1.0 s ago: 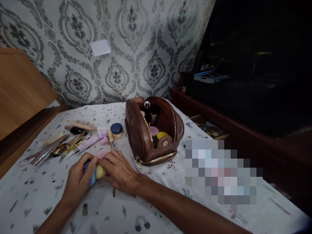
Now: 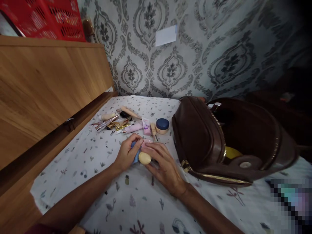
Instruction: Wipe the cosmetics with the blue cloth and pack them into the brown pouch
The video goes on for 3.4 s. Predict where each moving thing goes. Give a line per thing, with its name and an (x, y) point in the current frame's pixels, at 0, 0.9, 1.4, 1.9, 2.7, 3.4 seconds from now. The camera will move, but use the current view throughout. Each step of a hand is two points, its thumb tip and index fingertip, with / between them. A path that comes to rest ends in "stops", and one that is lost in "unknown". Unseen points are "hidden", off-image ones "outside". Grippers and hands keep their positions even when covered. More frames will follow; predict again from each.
blue cloth: (136, 153) (138, 161) (142, 164) (139, 160) (146, 158) hidden
small bottle with pale gold cap: (145, 157) (146, 156) (147, 150) (146, 149) (154, 149) (298, 116)
left hand: (143, 139)/(143, 144) (145, 140)/(143, 150) (147, 147)/(145, 145) (146, 141)/(141, 144) (158, 137)/(153, 143) (208, 137)/(222, 133)
right hand: (146, 159)/(139, 148) (142, 161)/(144, 150) (144, 157)/(149, 146) (144, 158)/(147, 141) (149, 154)/(152, 140) (291, 119)/(286, 109)

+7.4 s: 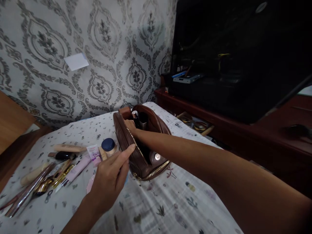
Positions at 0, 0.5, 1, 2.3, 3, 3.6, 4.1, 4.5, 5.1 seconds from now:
blue cloth: hidden (127, 178) (125, 180) (79, 194) (94, 197) (61, 198) (34, 199) (11, 211) (49, 182)
round pink compact: (91, 185) (91, 185) (91, 185) (91, 185) (99, 185) (90, 191) stops
shiny rose-silver tube: (29, 191) (29, 191) (29, 191) (29, 191) (29, 191) (20, 197) (52, 175) (31, 184) (23, 195)
gold makeup tube: (59, 175) (59, 175) (59, 175) (59, 175) (59, 175) (59, 175) (59, 175) (59, 175) (62, 165)
left hand: (126, 159)/(137, 145) (127, 158)/(136, 145) (125, 162)/(133, 146) (87, 186)/(86, 175) (105, 195)/(98, 175) (45, 188)/(48, 178) (43, 193)/(44, 181) (19, 200)/(17, 193) (60, 172)/(55, 165)

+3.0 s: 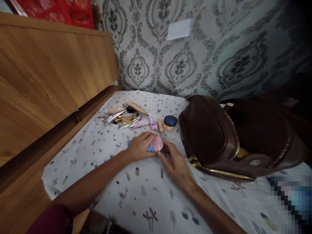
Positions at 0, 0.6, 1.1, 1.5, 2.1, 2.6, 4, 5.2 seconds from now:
blue cloth: (149, 148) (129, 133) (115, 123) (106, 121) (123, 120) (104, 125) (160, 145) (156, 140)
shiny rose-silver tube: (115, 117) (112, 117) (124, 117) (114, 114) (111, 117) stops
gold makeup tube: (128, 120) (128, 120) (128, 120) (128, 120) (133, 115) (128, 119) stops
left hand: (159, 153)/(157, 137) (125, 121)/(126, 117) (121, 124)/(121, 118) (110, 119)/(109, 115) (131, 118)/(128, 112) (127, 121)/(128, 116) (165, 147)/(164, 141) (161, 151)/(163, 143)
right hand: (158, 151)/(159, 139) (158, 151)/(158, 141) (158, 153)/(158, 142) (159, 153)/(158, 142) (159, 154)/(157, 142) (159, 154)/(157, 143) (166, 153)/(167, 136) (162, 159)/(161, 141)

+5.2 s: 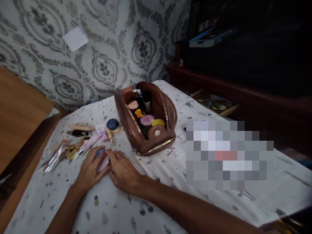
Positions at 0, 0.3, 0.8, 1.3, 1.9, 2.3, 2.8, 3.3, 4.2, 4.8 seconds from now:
blue cloth: (99, 155) (101, 155) (83, 168) (94, 158) (94, 149) (85, 148) (76, 148) (78, 145) (81, 158) (84, 173)
cream tube with white cap: (53, 150) (53, 150) (53, 150) (53, 150) (53, 150) (53, 150) (53, 150) (53, 150) (57, 147) (93, 164)
round pink compact: (104, 163) (96, 164) (88, 168) (79, 172) (79, 173) (80, 172) (72, 176) stops
long pale pink tube: (90, 142) (90, 142) (90, 142) (90, 142) (90, 142) (87, 144) (82, 146) (77, 155) stops
left hand: (109, 162)/(109, 152) (111, 161)/(109, 150) (111, 161)/(111, 152) (97, 153)/(103, 150) (96, 145)/(100, 143) (105, 137)/(103, 138) (77, 145)/(81, 142) (77, 140)/(81, 139) (61, 149)/(57, 148) (94, 167)/(95, 159)
right hand: (112, 170)/(106, 152) (113, 166)/(104, 150) (112, 166)/(105, 149) (110, 168)/(103, 153) (111, 168)/(103, 156) (111, 168)/(103, 157) (110, 168)/(104, 157) (110, 168)/(104, 157) (110, 175)/(100, 164) (98, 165)/(103, 153)

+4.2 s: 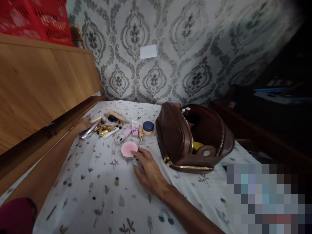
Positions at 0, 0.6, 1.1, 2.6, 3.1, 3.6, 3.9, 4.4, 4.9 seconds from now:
blue cloth: (118, 138) (124, 152) (129, 163) (116, 133) (123, 141) (131, 149) (121, 137) (125, 144) (115, 144)
cream tube with white cap: (96, 120) (143, 148) (140, 150) (129, 156) (135, 154) (137, 153) (132, 152) (129, 156) (125, 156)
left hand: (95, 123)/(92, 121) (135, 152)/(134, 145) (137, 153)/(130, 158) (116, 134)/(117, 132) (124, 144)/(124, 140) (131, 153)/(136, 144) (119, 139)/(123, 134) (124, 141)/(118, 150) (118, 131)/(109, 145)
right hand: (135, 166)/(130, 152) (142, 152)/(142, 144) (139, 155)/(138, 151) (135, 158)/(132, 150) (133, 160)/(135, 147) (135, 161)/(137, 146) (135, 160)/(137, 149) (134, 162)/(136, 154) (132, 165)/(134, 157)

